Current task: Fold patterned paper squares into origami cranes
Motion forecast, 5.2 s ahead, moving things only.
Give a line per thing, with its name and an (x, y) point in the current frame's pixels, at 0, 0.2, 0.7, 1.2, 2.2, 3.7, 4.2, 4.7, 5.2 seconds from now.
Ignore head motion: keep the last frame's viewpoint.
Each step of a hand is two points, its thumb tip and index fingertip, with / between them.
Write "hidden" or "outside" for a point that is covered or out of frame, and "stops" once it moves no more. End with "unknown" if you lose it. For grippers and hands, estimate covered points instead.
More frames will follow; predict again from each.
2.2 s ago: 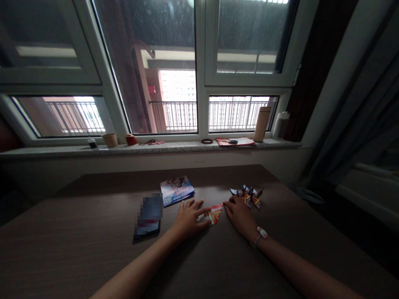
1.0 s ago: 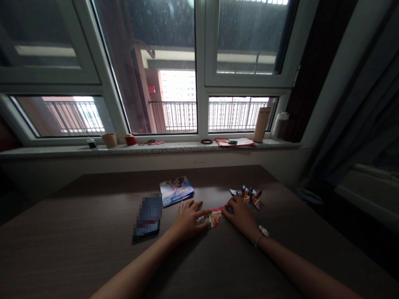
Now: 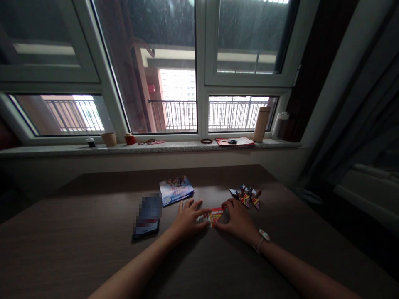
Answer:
left hand: (208, 224)/(211, 210) (209, 226)/(211, 210) (209, 229)/(207, 211) (208, 219)/(207, 213) (201, 216)/(207, 209) (209, 224)/(213, 213) stops
right hand: (216, 223)/(222, 208) (216, 222)/(221, 207) (222, 213)/(220, 209) (223, 212)/(219, 209) (226, 212)/(217, 210) (221, 217)/(215, 212) (220, 223)/(215, 216) (222, 211)/(222, 209) (224, 212)/(215, 207)

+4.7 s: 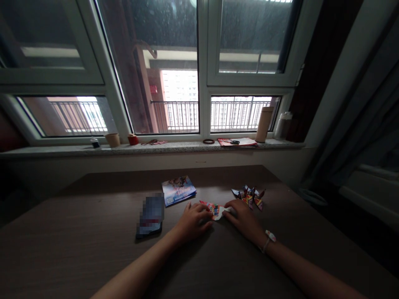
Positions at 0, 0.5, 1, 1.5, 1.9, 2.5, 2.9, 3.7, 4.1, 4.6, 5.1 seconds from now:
right hand: (225, 211)/(225, 210) (227, 212)/(218, 208) (223, 216)/(216, 209) (222, 218)/(216, 208) (228, 211)/(221, 206) (228, 212)/(222, 217) (227, 209)/(219, 210) (224, 213)/(220, 213) (223, 214)/(219, 212) (223, 214)/(218, 211) (222, 214)/(217, 209)

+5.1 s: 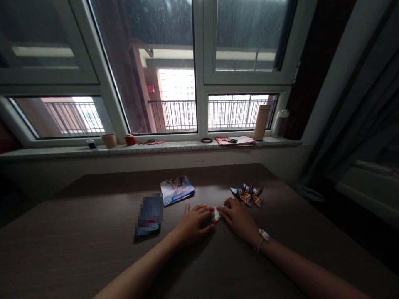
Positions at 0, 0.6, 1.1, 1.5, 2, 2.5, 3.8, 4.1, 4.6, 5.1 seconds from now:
right hand: (221, 212)/(215, 208) (221, 212)/(215, 206) (221, 213)/(215, 207) (220, 213)/(215, 207) (219, 215)/(216, 208) (219, 217)/(217, 208) (216, 219)/(216, 209) (217, 220)/(216, 210) (220, 215)/(218, 205) (222, 221)/(217, 221)

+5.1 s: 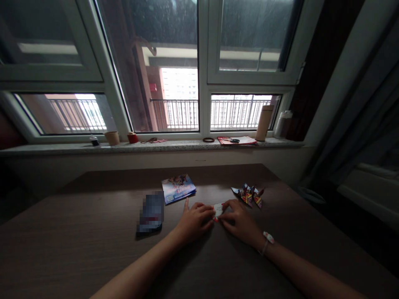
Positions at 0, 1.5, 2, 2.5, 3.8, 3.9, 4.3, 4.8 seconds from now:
right hand: (223, 220)/(218, 220) (222, 220)/(218, 219) (223, 217)/(220, 219) (224, 216)/(221, 217) (231, 205)/(230, 202) (231, 204)/(230, 200) (229, 203)/(229, 205) (227, 204)/(228, 207)

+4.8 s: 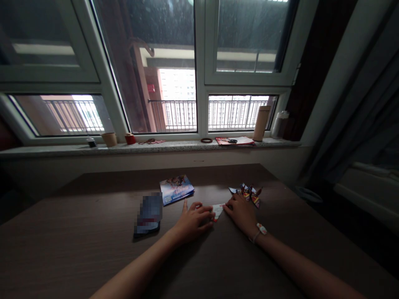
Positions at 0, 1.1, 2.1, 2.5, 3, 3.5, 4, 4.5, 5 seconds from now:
folded red and white patterned paper: (216, 212) (217, 210) (215, 210) (215, 209) (215, 210) (214, 213) (211, 215) (214, 214) (215, 202)
left hand: (213, 226)/(216, 217) (211, 224)/(216, 216) (211, 224)/(216, 216) (211, 224)/(216, 216) (210, 224)/(216, 214) (210, 222)/(216, 215) (210, 223)/(209, 210) (209, 220)/(211, 205) (209, 218)/(213, 204)
right hand: (225, 204)/(227, 207) (216, 219)/(226, 207) (224, 210)/(221, 209) (227, 206)/(224, 202) (228, 206)/(224, 202) (221, 213)/(216, 210) (221, 215)/(215, 208) (221, 211)/(218, 210) (221, 210)/(225, 214)

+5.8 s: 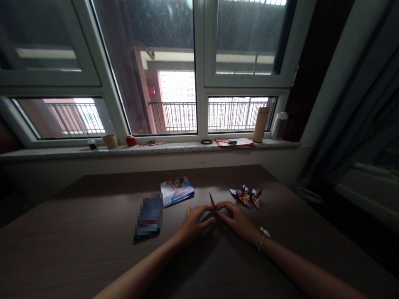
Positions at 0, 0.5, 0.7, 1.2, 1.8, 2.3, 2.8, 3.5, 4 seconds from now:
folded red and white patterned paper: (214, 207) (214, 208) (214, 208) (215, 207) (215, 209) (216, 211) (215, 212) (213, 215) (213, 217)
left hand: (213, 219)/(214, 209) (214, 218)/(214, 212) (214, 218)/(213, 211) (214, 218)/(214, 211) (213, 217)/(213, 211) (211, 216)/(212, 211) (208, 217)/(210, 209) (203, 219)/(211, 211) (210, 222)/(214, 211)
right hand: (219, 213)/(216, 209) (217, 213)/(216, 211) (217, 212)/(215, 210) (216, 212)/(216, 208) (218, 211)/(216, 208) (223, 211)/(219, 203) (226, 211)/(218, 200) (226, 213)/(215, 211) (225, 216)/(215, 215)

